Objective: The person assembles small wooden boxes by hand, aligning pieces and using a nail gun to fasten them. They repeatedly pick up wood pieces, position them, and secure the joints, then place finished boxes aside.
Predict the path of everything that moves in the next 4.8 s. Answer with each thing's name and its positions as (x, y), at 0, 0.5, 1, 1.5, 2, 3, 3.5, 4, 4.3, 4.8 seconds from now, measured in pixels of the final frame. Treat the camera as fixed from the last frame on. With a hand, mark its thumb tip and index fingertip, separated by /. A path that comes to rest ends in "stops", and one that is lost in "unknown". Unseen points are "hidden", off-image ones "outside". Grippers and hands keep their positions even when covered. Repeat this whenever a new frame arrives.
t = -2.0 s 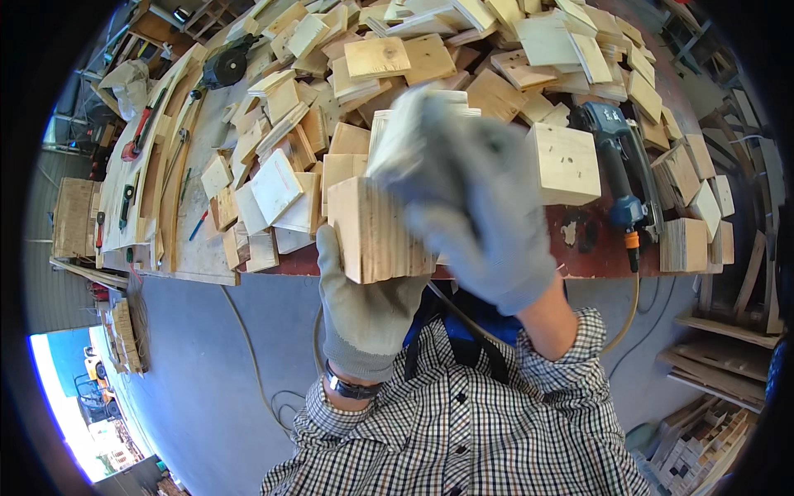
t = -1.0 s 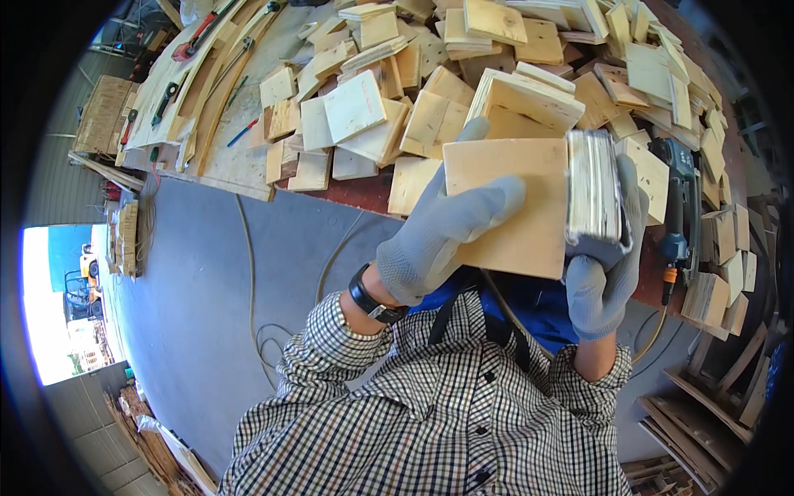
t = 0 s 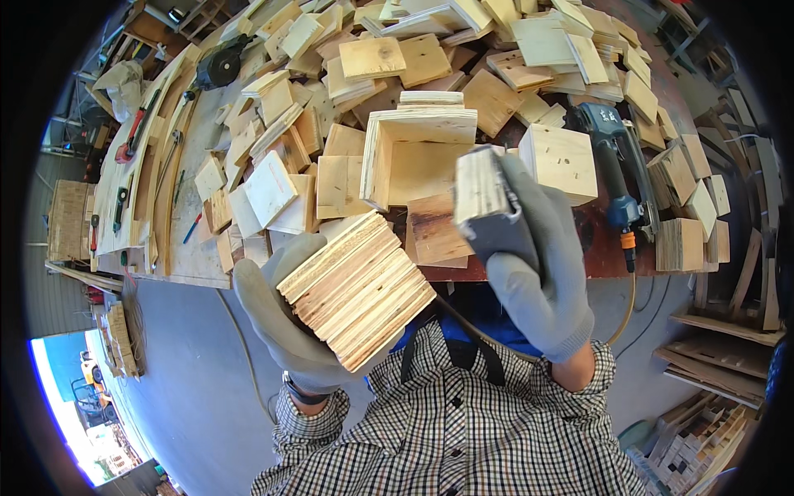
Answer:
laminated plywood block: (356, 290) (346, 267) (337, 270) (336, 263) (343, 261) (351, 265) (366, 261) (318, 236) (262, 247) (404, 298)
dark sandpaper-wrapped sanding block: (493, 208) (443, 327) (434, 361) (378, 349) (367, 357) (445, 288) (431, 229) (406, 347) (532, 258) (566, 234)
left hand: (414, 299)/(233, 265) (396, 303)/(256, 240) (361, 314)/(276, 233) (278, 304)/(320, 249) (273, 299)/(321, 236) (291, 292)/(340, 236) (347, 286)/(387, 250) (308, 266)/(334, 242) (240, 280)/(277, 223) (382, 353)/(370, 231)
right hand: (489, 270)/(511, 175) (476, 387)/(456, 281) (485, 416)/(429, 325) (378, 404)/(368, 326) (380, 397)/(359, 334) (440, 358)/(462, 254) (444, 263)/(443, 184) (410, 385)/(387, 324) (529, 286)/(526, 236) (536, 343)/(537, 241)

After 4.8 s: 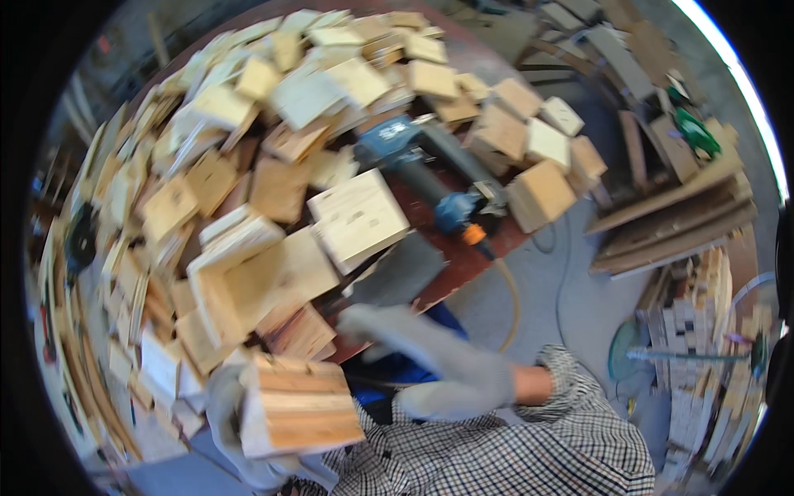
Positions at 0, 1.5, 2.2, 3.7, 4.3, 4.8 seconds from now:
laminated plywood block: (298, 407) (524, 76) stops
reddish wood square with dark streak: (299, 335) (299, 335) (299, 335) (299, 335) (299, 335) (321, 358)
left hand: (293, 468)/(233, 378) (321, 346)/(293, 308) (315, 349)/(287, 305) (326, 362)/(283, 306) (329, 371)/(281, 312) (334, 381)/(287, 339)
right hand: (397, 410)/(356, 318) (515, 97)/(533, 69) (593, 174)/(590, 158) (548, 221)/(586, 193) (422, 331)/(425, 276) (355, 379)/(322, 324)

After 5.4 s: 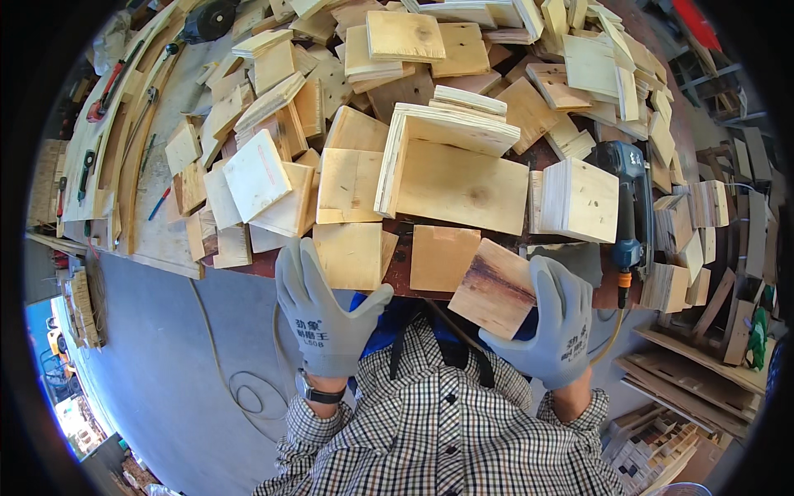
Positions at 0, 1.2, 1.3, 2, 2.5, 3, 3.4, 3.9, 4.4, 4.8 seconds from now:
reddish wood square with dark streak: (495, 288) (444, 252) stops
pale yellow plywood square: (349, 255) (370, 283) (371, 284) (372, 266) (371, 270) (376, 266) (371, 269) (259, 244) (262, 174) (223, 221)
white plywood square with red print: (257, 175) (257, 175) (257, 175) (257, 175) (257, 175) (257, 175) (257, 175) (257, 175) (273, 192) (292, 211)
cream plywood square: (528, 16) (528, 16) (528, 16) (519, 11) (581, 3) (625, 14) (599, 18) (584, 9) (583, 10) (558, 20)
left hand: (391, 292)/(312, 246) (376, 303)/(373, 265) (376, 304)/(373, 266) (399, 293)/(374, 254) (392, 297)/(378, 259) (391, 296)/(381, 255) (392, 295)/(364, 248) (307, 267)/(238, 230) (271, 214)/(242, 139) (163, 248)/(226, 170)
right hand: (493, 328)/(536, 264) (465, 291)/(474, 234) (468, 291)/(477, 236) (522, 28)/(545, 24) (593, 8)/(599, 21) (635, 24)/(636, 34) (611, 28)/(620, 40) (604, 22)/(612, 28) (596, 20)/(603, 22) (572, 19)/(577, 10)

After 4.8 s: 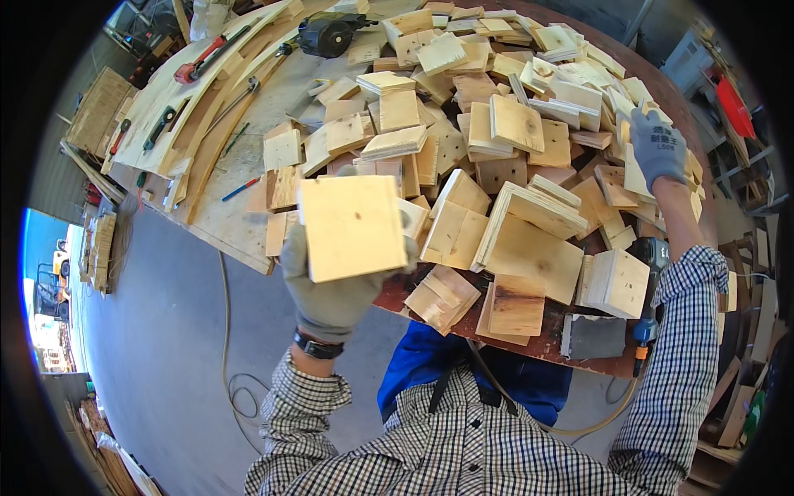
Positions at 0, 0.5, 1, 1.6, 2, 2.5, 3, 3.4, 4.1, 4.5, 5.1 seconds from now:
reddish wood square with dark streak: (516, 305) (516, 305) (516, 305) (516, 305) (516, 305) (516, 305) (518, 305) (520, 305) hidden hidden (609, 383)
pale yellow plywood square: (354, 228) (488, 277) (494, 321) (411, 248) (324, 193) (330, 197) stops
white plywood square with red print: (417, 241) (450, 273) (511, 332) (534, 337) (537, 302) (510, 295) (443, 299) (482, 283) (446, 267) (511, 246) (533, 257)
left hand: (283, 228)/(359, 186) (438, 264)/(486, 251) (516, 376)/(493, 253) (446, 289)/(384, 200) (348, 197)/(306, 164) (413, 257)/(366, 188) (421, 314)/(411, 285) (459, 297)/(468, 261) (433, 286)/(437, 253) (477, 267)/(506, 240) (503, 275)/(537, 252)
right hand: (636, 128)/(640, 119) (486, 344)/(503, 213) (489, 363)/(532, 283) (498, 359)/(563, 275) (501, 334)/(573, 249) (479, 332)/(539, 239) (476, 339)/(523, 265) (513, 349)/(538, 312) (457, 332)/(475, 270) (494, 299)/(499, 277) (628, 391)/(604, 338)

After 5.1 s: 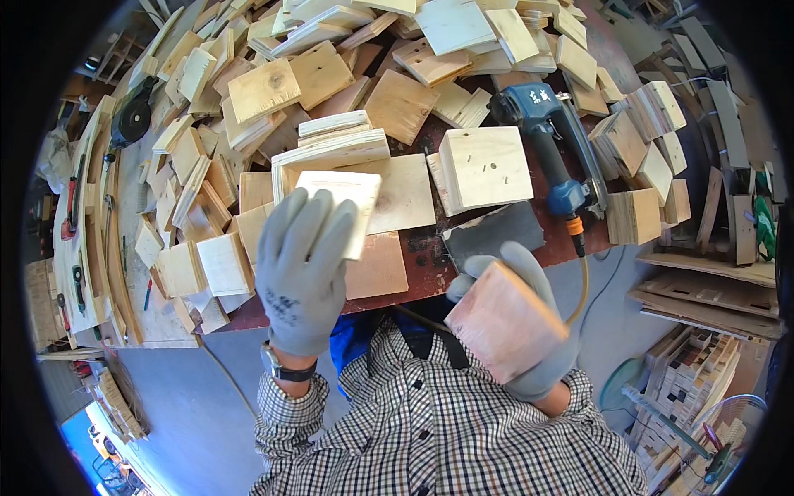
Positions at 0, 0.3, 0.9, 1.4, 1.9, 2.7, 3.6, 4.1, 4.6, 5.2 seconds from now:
reddish wood square with dark streak: (506, 321) (484, 288) (463, 299) (356, 232) (339, 298) (349, 278) (363, 221) (367, 218) (354, 224) (358, 219)
white plywood square with red print: (337, 213) (341, 193) (269, 222) (234, 217) (236, 223) stops
tan-brown plywood square: (401, 105) (401, 105) (401, 105) (401, 105) (401, 105) (395, 74) (362, 202) (366, 201) (347, 206) (361, 192)
left hand: (324, 249)/(339, 204) (344, 226)/(351, 186) (264, 269)/(261, 221) (254, 263)/(229, 213) (344, 306)/(319, 269) (341, 304)/(306, 250) (354, 222)/(327, 186) (343, 210)/(329, 179) (337, 214)/(320, 180) (342, 224)/(325, 181)
right hand: (542, 323)/(491, 250) (564, 246)/(465, 222) (525, 266)/(453, 230) (360, 252)/(369, 192) (391, 160)/(385, 112) (425, 88)/(406, 48) (389, 221)/(363, 167) (383, 241)/(398, 169) (376, 216)/(375, 169) (361, 215)/(366, 166)

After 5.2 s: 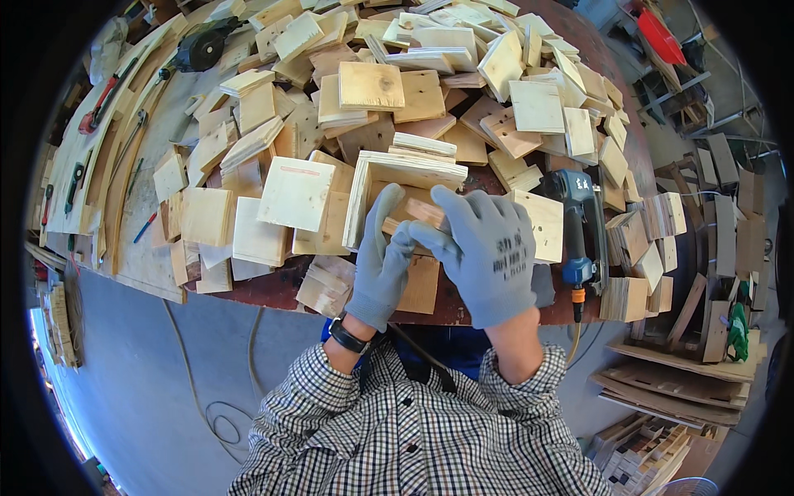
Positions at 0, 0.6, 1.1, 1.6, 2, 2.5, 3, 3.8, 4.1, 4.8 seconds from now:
reddish wood square with dark streak: (408, 236) (408, 238) (415, 244) (406, 248) (420, 246) (431, 245) (432, 251) (423, 251) (425, 242) (419, 239)
tan-brown plywood square: (429, 213) (419, 216) (415, 227) (411, 230) (504, 120) hidden hidden (469, 146) stops
yellow plywood square with dark knot: (371, 86) (371, 86) (371, 86) (371, 86) (371, 86) (378, 86) (450, 134) (418, 231) (429, 226) (424, 223)
left hand: (405, 234)/(390, 191) (394, 224)/(385, 190) (392, 216)/(395, 192) (386, 230)/(384, 196) (399, 229)/(411, 209) (410, 234)/(413, 208) (409, 239)/(392, 200) (402, 230)/(401, 203) (404, 220)/(406, 196) (409, 217)/(397, 193)
right hand: (425, 233)/(446, 193) (442, 242)/(444, 213) (405, 275)/(456, 217) (427, 249)/(438, 227) (525, 109)/(530, 109) (403, 107)/(385, 69) (502, 167)/(500, 130) (426, 272)/(448, 215) (420, 266)/(461, 207) (422, 269)/(465, 229)

